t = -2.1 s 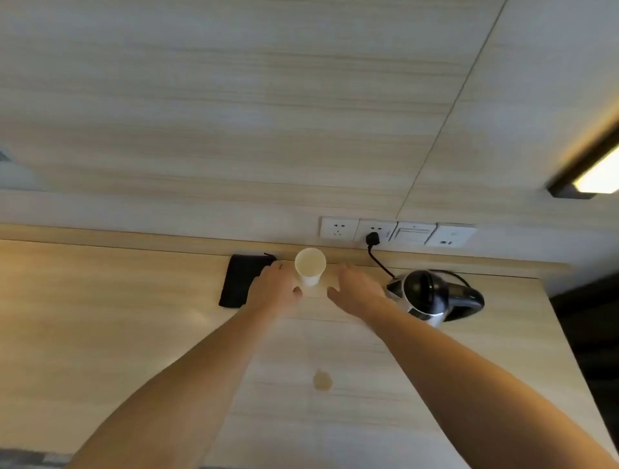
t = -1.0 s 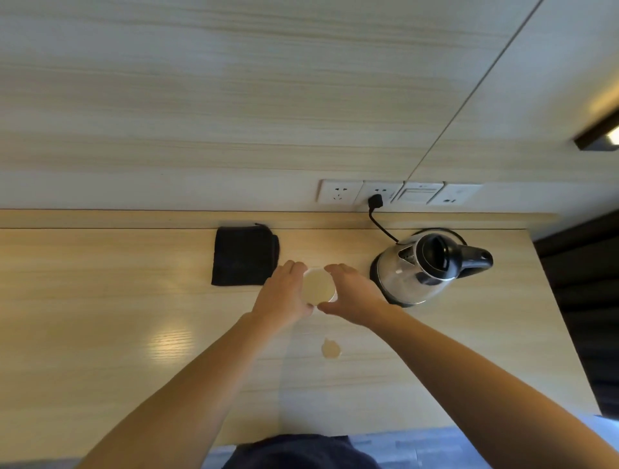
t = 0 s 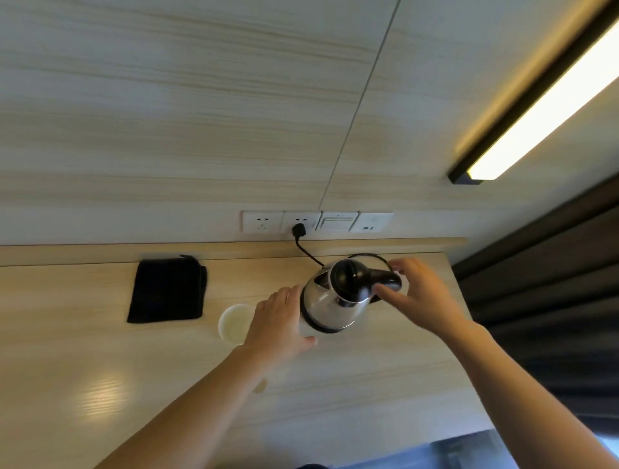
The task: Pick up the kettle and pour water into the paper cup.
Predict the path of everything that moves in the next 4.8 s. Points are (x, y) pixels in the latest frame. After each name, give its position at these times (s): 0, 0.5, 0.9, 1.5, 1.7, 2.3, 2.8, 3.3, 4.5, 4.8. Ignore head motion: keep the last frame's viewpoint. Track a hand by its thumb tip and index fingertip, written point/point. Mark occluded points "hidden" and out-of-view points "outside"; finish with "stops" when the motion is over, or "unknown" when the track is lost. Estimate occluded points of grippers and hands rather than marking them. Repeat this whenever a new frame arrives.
steel electric kettle with black handle: (342, 293) (346, 290) (337, 295) (298, 330) (294, 338) (305, 347) stops
left hand: (320, 334)/(302, 282) (363, 320)/(325, 289) (359, 321)/(322, 290) (308, 362)/(284, 328) (303, 366)/(281, 335) (303, 369)/(289, 359) (306, 366)/(295, 367) (307, 364)/(292, 369) (303, 361)/(293, 361) (304, 360)/(294, 360)
right hand: (374, 289)/(386, 266) (368, 269)/(377, 291) (357, 292)/(368, 293) (306, 328)/(323, 325) (292, 330)/(317, 329) (275, 323)/(310, 327) (272, 321)/(311, 328) (270, 323)/(308, 324) (264, 321)/(302, 319) (262, 321)/(299, 317)

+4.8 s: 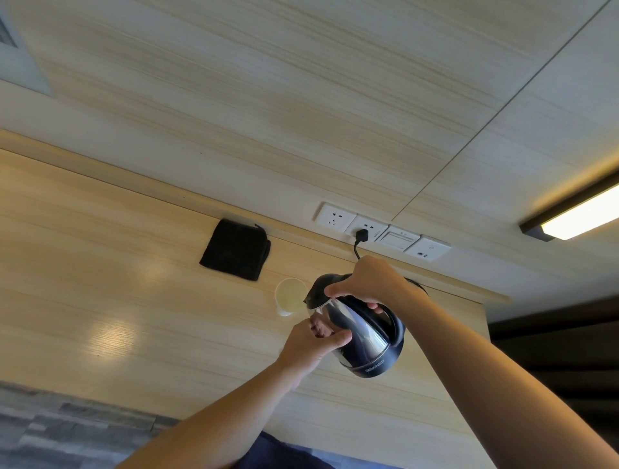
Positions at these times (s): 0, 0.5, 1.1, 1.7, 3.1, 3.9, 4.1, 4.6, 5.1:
steel electric kettle with black handle: (355, 326) (355, 324) (355, 325) (346, 319) (386, 301) (373, 304) (374, 303) (384, 304) (390, 304)
left hand: (349, 338)/(339, 337) (351, 335)/(340, 337) (355, 336)/(341, 339) (357, 342)/(336, 322) (412, 326)/(373, 289) (403, 329)/(370, 293) (403, 328)/(371, 293) (365, 325)/(337, 278) (288, 315)/(285, 266)
right hand: (327, 292)/(359, 298) (326, 289)/(357, 294) (326, 292)/(358, 295) (353, 303)/(375, 314) (431, 309)/(434, 314) (414, 312)/(424, 318) (414, 309)/(423, 315) (423, 307)/(435, 280) (299, 317)/(314, 275)

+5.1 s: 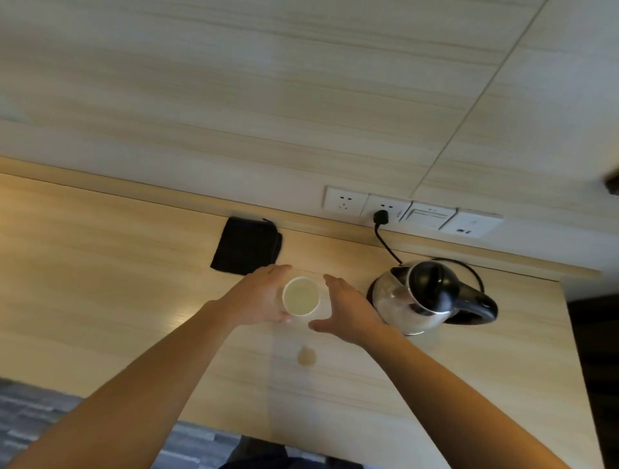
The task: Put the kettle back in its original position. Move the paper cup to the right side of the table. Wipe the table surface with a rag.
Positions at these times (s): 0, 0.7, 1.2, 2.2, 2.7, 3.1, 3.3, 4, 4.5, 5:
white paper cup: (301, 297) (307, 278) (311, 240) stops
black rag: (247, 246) (247, 246) (247, 246) (248, 246) (252, 260) (252, 317) (244, 354) (231, 441) (301, 282) (300, 295)
left hand: (295, 320)/(290, 264) (301, 296)/(304, 263) (305, 259)/(307, 228) (207, 306)/(207, 278) (208, 306)/(208, 278) (207, 308)/(208, 280) (207, 309)/(208, 281) (239, 324)/(244, 296) stops
right hand: (307, 322)/(325, 271) (306, 297)/(319, 268) (313, 259)/(322, 231) (220, 252)/(229, 225) (223, 275)/(232, 244) (218, 341)/(231, 301) (207, 381)/(222, 336) (226, 429)/(217, 422) (277, 289)/(284, 269) (269, 309)/(276, 282)

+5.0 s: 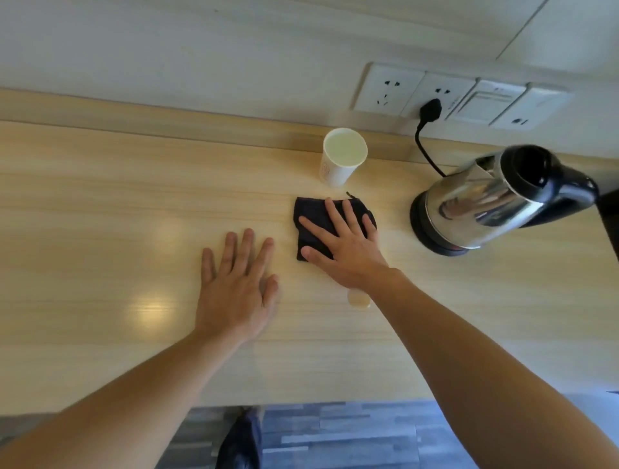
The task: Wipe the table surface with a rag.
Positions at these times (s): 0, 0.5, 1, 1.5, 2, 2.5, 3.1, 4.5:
black rag: (333, 228) (349, 324) (351, 435) (410, 222) (393, 238) (424, 308) (425, 387) (485, 283)
left hand: (274, 272)/(265, 235) (272, 273)/(266, 236) (345, 307)/(337, 269) (346, 305)/(339, 268) (345, 307)/(334, 272) (347, 305)/(337, 268) (357, 311)/(351, 271) (425, 324)/(417, 283)
right hand: (305, 248)/(305, 215) (319, 354)/(317, 308) (350, 458)/(335, 428) (411, 234)/(404, 211) (366, 252)/(366, 220) (394, 321)/(394, 284) (422, 407)/(405, 376) (471, 300)/(467, 268)

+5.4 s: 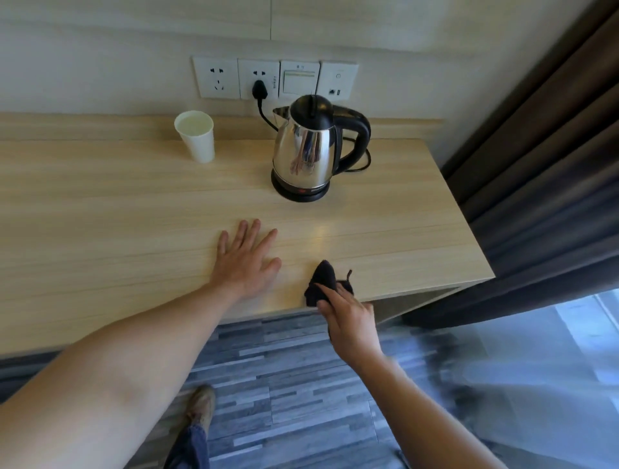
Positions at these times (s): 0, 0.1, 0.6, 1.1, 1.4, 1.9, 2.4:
black rag: (327, 287) (323, 324) (227, 358) (112, 216) (106, 172) (133, 158) (138, 160)
left hand: (278, 256)/(272, 228) (279, 260)/(270, 236) (206, 317)/(224, 317) (77, 207)/(93, 186) (72, 147)/(85, 160) (107, 140)/(110, 152) (116, 153)/(116, 147)
right hand: (323, 298)/(319, 285) (335, 297)/(319, 295) (253, 316)/(213, 335) (134, 180)/(128, 182) (129, 142)/(118, 144) (154, 132)/(162, 145) (160, 150)/(174, 146)

